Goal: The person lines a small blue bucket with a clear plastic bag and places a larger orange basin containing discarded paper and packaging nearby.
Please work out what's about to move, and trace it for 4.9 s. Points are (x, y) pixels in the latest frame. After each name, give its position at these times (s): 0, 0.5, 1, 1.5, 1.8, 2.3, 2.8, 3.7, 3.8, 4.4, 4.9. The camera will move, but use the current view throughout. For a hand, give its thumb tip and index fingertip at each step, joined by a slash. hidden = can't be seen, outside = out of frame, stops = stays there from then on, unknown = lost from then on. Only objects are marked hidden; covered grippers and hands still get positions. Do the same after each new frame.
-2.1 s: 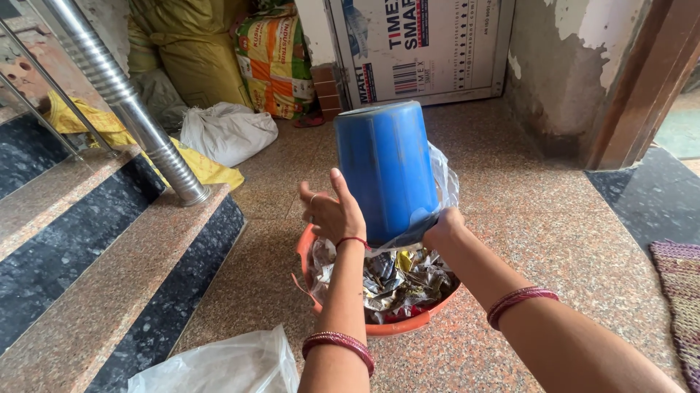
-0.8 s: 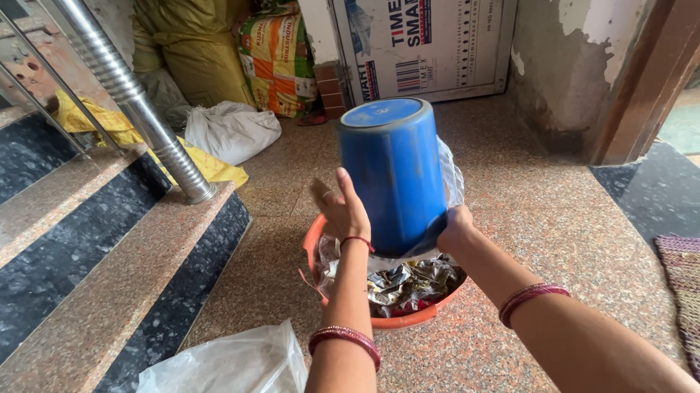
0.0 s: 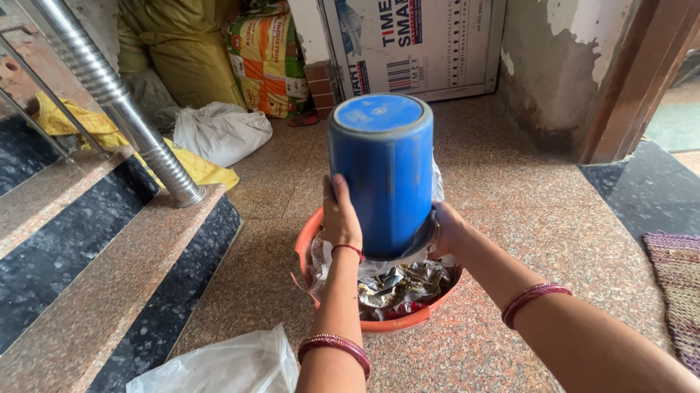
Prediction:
small blue bucket: (383, 177) (387, 181) (389, 177) (398, 174) (391, 179) (384, 184) (398, 180) (380, 181) (379, 179) (376, 180) (427, 204)
clear plastic bag: (396, 262) (399, 267) (403, 263) (406, 263) (403, 268) (404, 266) (405, 270) (391, 271) (390, 269) (386, 227) (410, 220)
left hand: (337, 178)/(323, 175) (341, 181)/(329, 182) (346, 180)/(300, 194) (346, 181)/(342, 179) (346, 189)/(337, 190) (332, 198)/(320, 206) (339, 183)/(354, 187) (331, 182)/(333, 181) (329, 181)/(331, 182) (338, 188)/(338, 200) (371, 183)/(365, 191)
right hand: (432, 200)/(412, 220) (431, 207)/(408, 221) (433, 201)/(410, 215) (439, 199)/(415, 216) (440, 198)/(418, 208) (442, 191)/(428, 198) (454, 201)/(432, 203) (439, 197)/(426, 208) (436, 197)/(423, 206) (418, 166)/(413, 173) (445, 140)/(448, 146)

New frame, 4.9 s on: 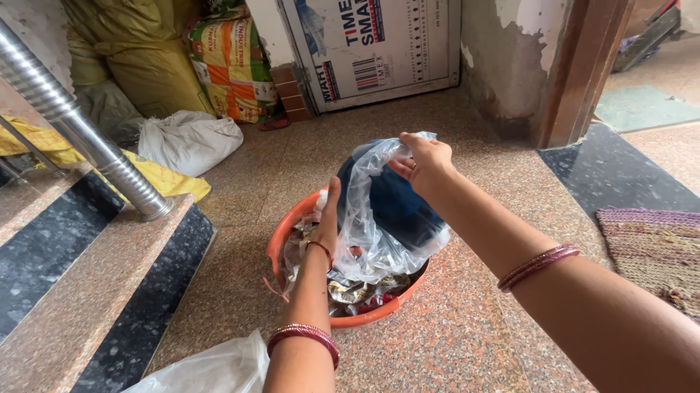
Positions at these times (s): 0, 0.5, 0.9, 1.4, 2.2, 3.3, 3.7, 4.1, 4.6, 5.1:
small blue bucket: (392, 199) (453, 221) (489, 264) (504, 268) (497, 272) (508, 255) (504, 267) (489, 249) (481, 265) (460, 232)
clear plastic bag: (377, 216) (445, 226) (483, 268) (503, 273) (489, 282) (507, 260) (506, 270) (491, 255) (482, 268) (441, 224)
left hand: (332, 182)/(331, 191) (431, 205)/(396, 201) (447, 267)/(431, 231) (475, 242)/(446, 221) (448, 233)/(450, 219) (459, 229)/(467, 197) (467, 220)/(470, 181) (449, 222)/(454, 186) (445, 225)/(453, 205) (444, 171)/(434, 192)
right hand: (404, 135)/(409, 140) (459, 150)/(458, 151) (491, 197)/(491, 202) (470, 209)/(473, 211) (489, 223)/(482, 204) (514, 233)/(501, 184) (513, 217)/(505, 203) (516, 221)/(531, 200) (511, 241)/(512, 223) (465, 197)/(467, 190)

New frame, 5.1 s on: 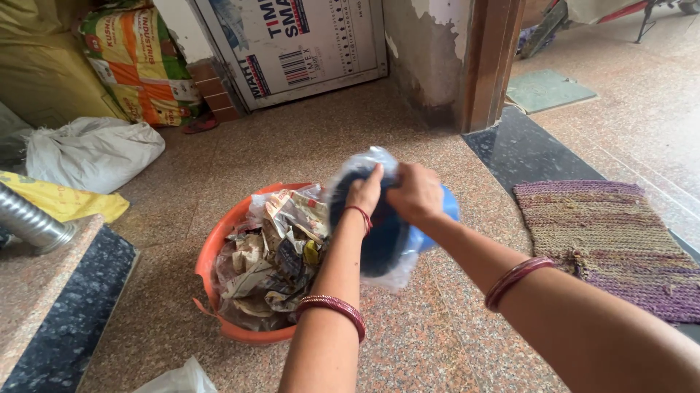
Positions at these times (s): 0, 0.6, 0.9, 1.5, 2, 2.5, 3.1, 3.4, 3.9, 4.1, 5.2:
small blue bucket: (396, 224) (343, 148) (289, 149) (231, 162) (225, 161) (238, 167) (238, 162) (242, 163) (254, 145) (301, 134) (414, 212)
clear plastic bag: (377, 218) (289, 160) (354, 195) (309, 222) (306, 217) (314, 219) (318, 217) (318, 223) (319, 215) (323, 204) (410, 216)
left hand: (376, 164)/(370, 185) (290, 170)/(303, 175) (247, 205)/(268, 195) (219, 240)/(246, 236) (220, 249)/(250, 244) (226, 251)/(250, 243) (231, 247)/(254, 239) (229, 247)/(253, 239) (244, 213)/(259, 204) (262, 191)/(276, 187) (367, 201)/(364, 202)
right hand: (394, 190)/(397, 183) (308, 210)/(309, 193) (295, 242)/(267, 217) (310, 209)/(306, 166) (312, 208)/(315, 173) (324, 207)/(316, 194) (333, 215)/(339, 182) (330, 221)/(319, 190) (328, 231)/(350, 159) (355, 201)/(380, 148) (449, 217)/(453, 233)

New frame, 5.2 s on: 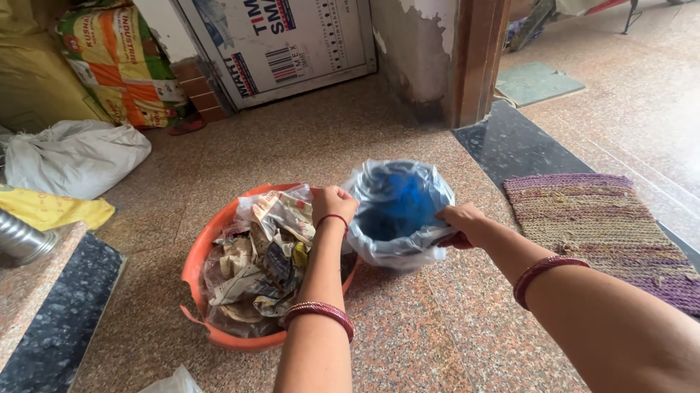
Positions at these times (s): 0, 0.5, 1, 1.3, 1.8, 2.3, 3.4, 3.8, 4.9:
small blue bucket: (397, 214) (418, 231) (420, 244) stops
clear plastic bag: (398, 215) (410, 224) (414, 229) (413, 228) (420, 230) (423, 229) (395, 219) (397, 222) (404, 208)
left hand: (353, 201)/(350, 202) (373, 222)/(362, 220) (362, 196)/(356, 207) (366, 208)/(357, 214) (356, 220)/(355, 223) (402, 254)/(358, 209) (366, 205)/(350, 209) (373, 204)/(355, 202) (338, 168)/(343, 170)
right hand: (437, 215)/(442, 230) (445, 211)/(452, 216) (434, 205)/(451, 195) (447, 199)/(459, 207) (458, 187)/(467, 193) (453, 173)/(468, 172) (386, 216)/(385, 179) (386, 229)/(388, 190) (396, 187)/(390, 183)

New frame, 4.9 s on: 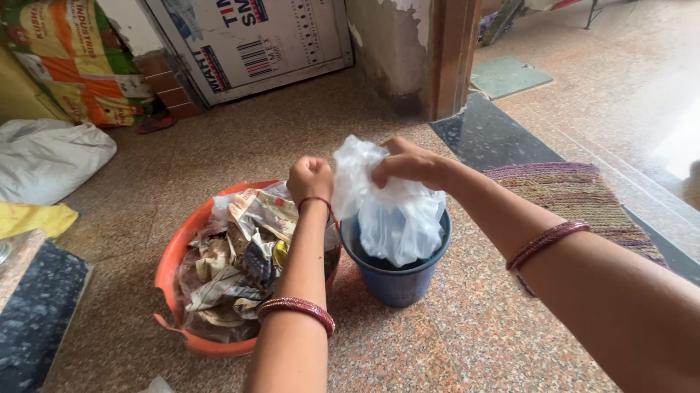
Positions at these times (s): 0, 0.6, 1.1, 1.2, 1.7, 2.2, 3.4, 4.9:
left hand: (321, 164)/(325, 165) (328, 178)/(327, 179) (347, 174)/(345, 174) (356, 173)/(357, 173) (380, 164)/(380, 169) (342, 173)/(349, 173) (341, 137)/(373, 144) (362, 174)/(355, 187)
right hand: (381, 182)/(375, 178) (359, 223)/(346, 196) (374, 196)/(368, 161) (377, 191)/(372, 157) (386, 185)/(379, 152) (371, 205)/(376, 139) (374, 200)/(366, 151) (406, 180)/(386, 152)

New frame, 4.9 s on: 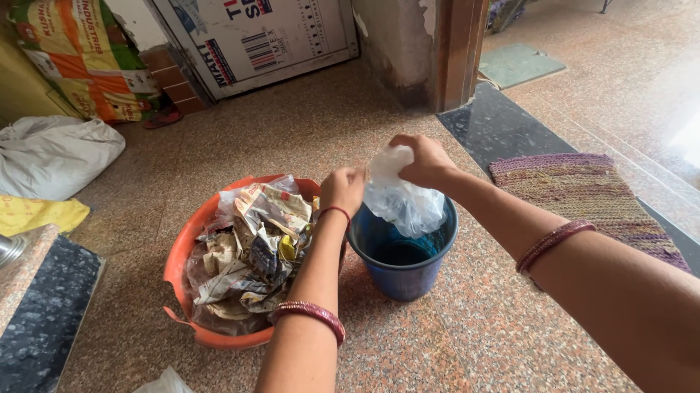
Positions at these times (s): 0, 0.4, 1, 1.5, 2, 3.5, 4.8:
small blue bucket: (402, 243) (404, 244) (408, 216) (369, 177) (118, 153) (327, 189) (419, 229)
clear plastic bag: (401, 194) (402, 195) (413, 194) (360, 161) (278, 208) (343, 175) (469, 201)
left hand: (365, 169)/(357, 182) (355, 228)/(341, 221) (359, 213)/(351, 212) (323, 165)/(322, 155) (249, 184)/(249, 186) (296, 159)/(292, 150) (380, 200)/(383, 194)
right hand: (408, 175)/(389, 147) (415, 176)/(396, 148) (422, 173)/(407, 148) (358, 124)/(351, 130) (276, 160)/(263, 172) (334, 143)/(335, 133) (426, 221)/(407, 216)

